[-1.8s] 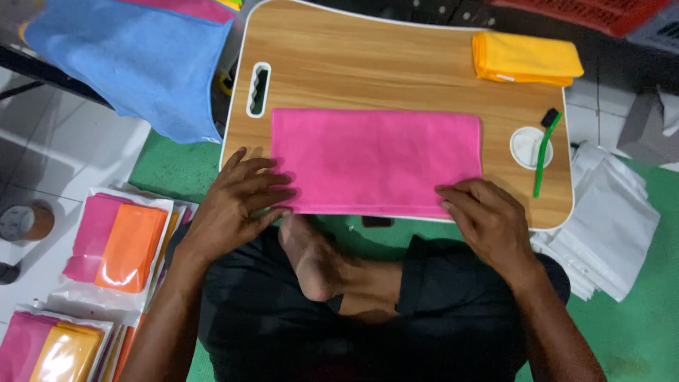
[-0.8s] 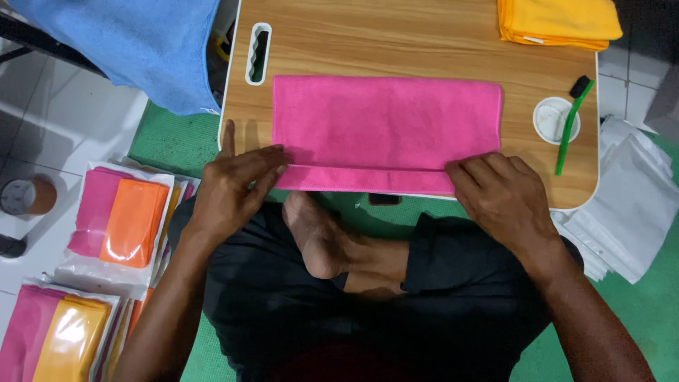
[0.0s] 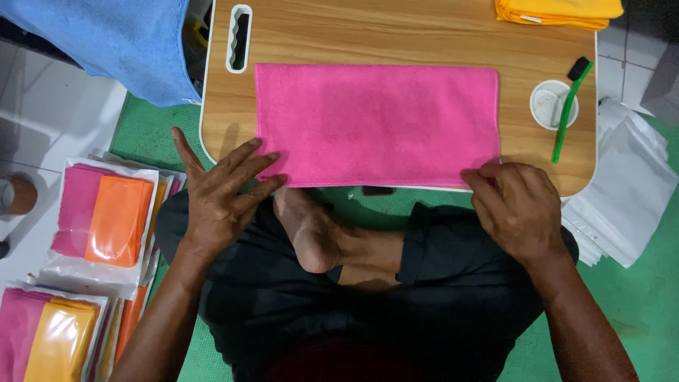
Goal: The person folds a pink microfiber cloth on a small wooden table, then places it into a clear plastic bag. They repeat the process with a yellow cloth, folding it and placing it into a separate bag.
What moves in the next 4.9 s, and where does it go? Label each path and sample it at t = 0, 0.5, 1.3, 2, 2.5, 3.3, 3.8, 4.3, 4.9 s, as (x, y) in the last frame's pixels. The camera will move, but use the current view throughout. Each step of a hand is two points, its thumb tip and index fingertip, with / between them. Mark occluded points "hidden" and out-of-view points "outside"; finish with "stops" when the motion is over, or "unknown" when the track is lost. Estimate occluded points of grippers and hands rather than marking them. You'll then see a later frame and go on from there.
pink microfiber cloth: (378, 125) (377, 125) (380, 127) (407, 196) (384, 125) (384, 117) (382, 117) (383, 116) (385, 121)
left hand: (271, 185)/(289, 179) (265, 177)/(285, 175) (265, 184)/(279, 175) (226, 106)/(236, 112) (275, 60)/(275, 61) (365, 111)/(364, 68) (368, 114)/(357, 65) (358, 106)/(361, 64) (364, 124)/(365, 76)
right hand: (478, 178)/(464, 173) (482, 186)/(467, 177) (468, 192)/(475, 180) (593, 130)/(571, 137) (490, 69)/(490, 80) (394, 139)/(422, 68) (414, 110)/(487, 43) (374, 180)/(400, 84) (440, 156)/(480, 81)

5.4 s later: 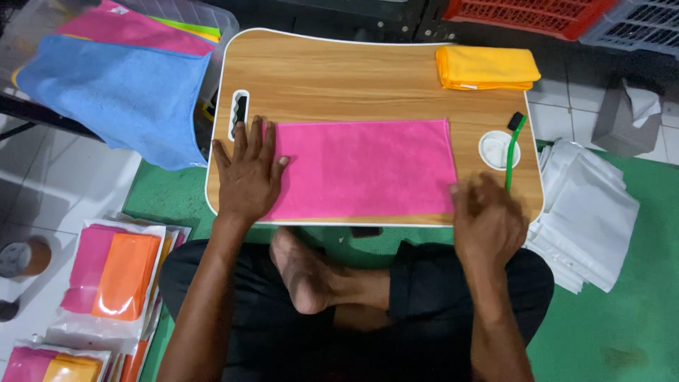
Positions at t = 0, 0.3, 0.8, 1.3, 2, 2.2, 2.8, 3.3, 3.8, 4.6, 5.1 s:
pink microfiber cloth: (355, 170) (354, 171) (366, 177) (332, 174) (301, 175) (304, 175) (300, 177) (312, 181) (317, 182) (323, 184) (339, 161)
left hand: (287, 155)/(272, 126) (280, 152)/(273, 127) (276, 146)/(276, 141) (267, 143)/(276, 137) (266, 138)/(267, 126) (268, 138)/(264, 125) (271, 145)/(263, 128) (276, 144)/(266, 126) (276, 144)/(272, 126) (298, 170)/(286, 137) (307, 160)/(301, 145)
right hand: (451, 187)/(480, 176) (437, 197)/(461, 199) (459, 180)/(478, 171) (350, 140)/(360, 111) (274, 207)/(258, 207) (270, 208)/(254, 209) (255, 224)/(249, 215) (308, 208)/(310, 142) (320, 191)/(340, 128) (346, 163)/(354, 147) (375, 137)/(381, 126)

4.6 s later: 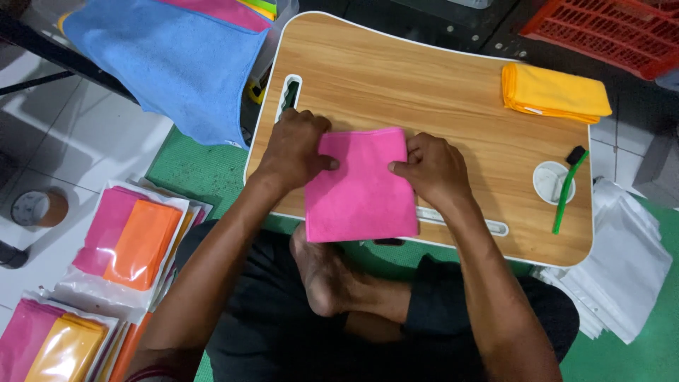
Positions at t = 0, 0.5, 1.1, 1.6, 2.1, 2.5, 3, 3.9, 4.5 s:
pink microfiber cloth: (361, 185) (386, 165) (385, 182) (382, 186) (384, 167) (382, 175) (396, 172) (391, 158) (396, 164)
left hand: (337, 165)/(330, 128) (352, 157)/(348, 141) (357, 160)/(355, 167) (355, 169)/(354, 172) (354, 154)/(355, 130) (349, 184)/(314, 118) (347, 174)/(353, 140) (340, 175)/(346, 164) (364, 141)/(367, 141)
right hand: (391, 168)/(401, 152) (429, 146)/(438, 136) (429, 172)/(410, 153) (432, 195)/(408, 189) (431, 161)/(427, 133) (430, 181)/(458, 137) (439, 191)/(448, 154) (446, 193)/(429, 185) (427, 158)/(432, 153)

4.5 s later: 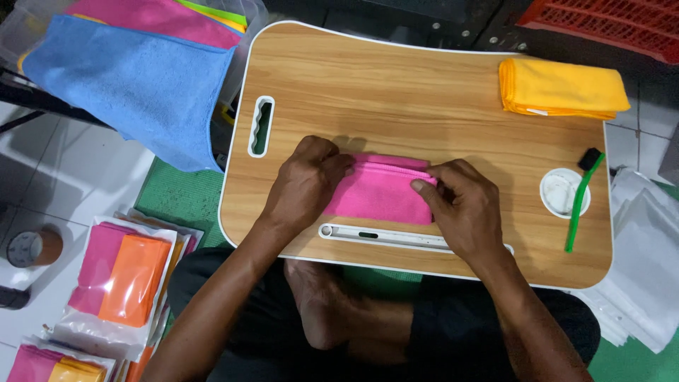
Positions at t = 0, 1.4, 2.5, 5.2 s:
pink microfiber cloth: (382, 189) (379, 187) (392, 185) (390, 157)
left hand: (345, 164)/(350, 163) (355, 156)/(354, 156) (361, 149)/(366, 139) (460, 170)/(458, 162)
right hand: (415, 181)/(421, 175) (394, 181)/(393, 150) (418, 178)/(410, 156) (448, 199)/(448, 169)

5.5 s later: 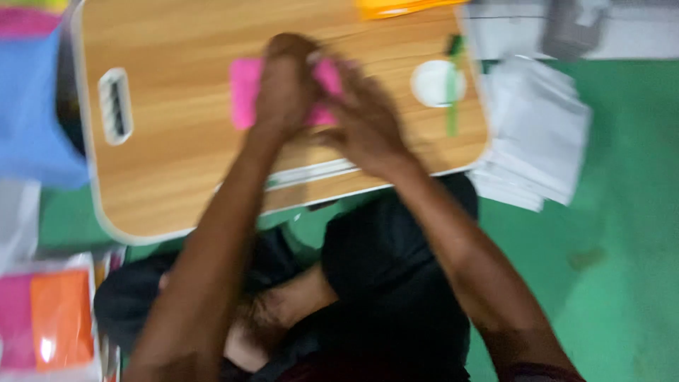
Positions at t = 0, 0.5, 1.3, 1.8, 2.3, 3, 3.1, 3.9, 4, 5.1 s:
pink microfiber cloth: (284, 92) (275, 111) outside outside outside outside stops
clear plastic bag with white back: (539, 143) (539, 143) (539, 143) (539, 143) (539, 143) (539, 143) (534, 132) (542, 142) (539, 138) (302, 142)
left hand: (309, 80)/(316, 50) (295, 87)/(284, 75) outside outside outside (519, 173)/(532, 158) (512, 176)/(540, 151) (514, 179)/(525, 172) (527, 169)/(533, 166) (181, 110)/(185, 99)
right hand: (310, 138)/(309, 90) (376, 135)/(389, 91) (548, 149)/(549, 136) outside outside (552, 167)/(576, 154) (544, 178)/(569, 174) (568, 179)/(574, 177) (582, 181)/(581, 179) (390, 153)/(387, 130)

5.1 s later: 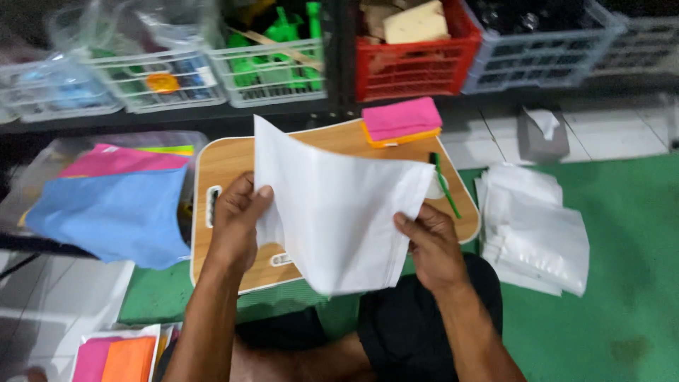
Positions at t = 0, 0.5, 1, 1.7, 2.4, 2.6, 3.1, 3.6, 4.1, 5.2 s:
clear plastic bag with white back: (337, 212) (293, 161) (295, 163) (298, 199) (298, 193) (297, 194) (291, 191) (295, 190) (275, 194) (291, 227)
left hand: (270, 188)/(272, 182) (315, 194)/(292, 171) (283, 191)/(280, 182) (300, 248)/(300, 237) (308, 230)/(310, 226) (299, 226)/(303, 223) (294, 229)/(299, 225) (274, 223)/(282, 221) (281, 235)/(285, 233) (187, 204)/(206, 169)
right hand: (396, 217)/(394, 203) (319, 167)/(333, 172) (342, 150)/(347, 161) (315, 225)/(328, 226) (304, 203)/(293, 193) (312, 197)/(287, 175) (290, 200)/(272, 179) (284, 199)/(270, 168) (242, 226)/(231, 191) (263, 211)/(248, 171)

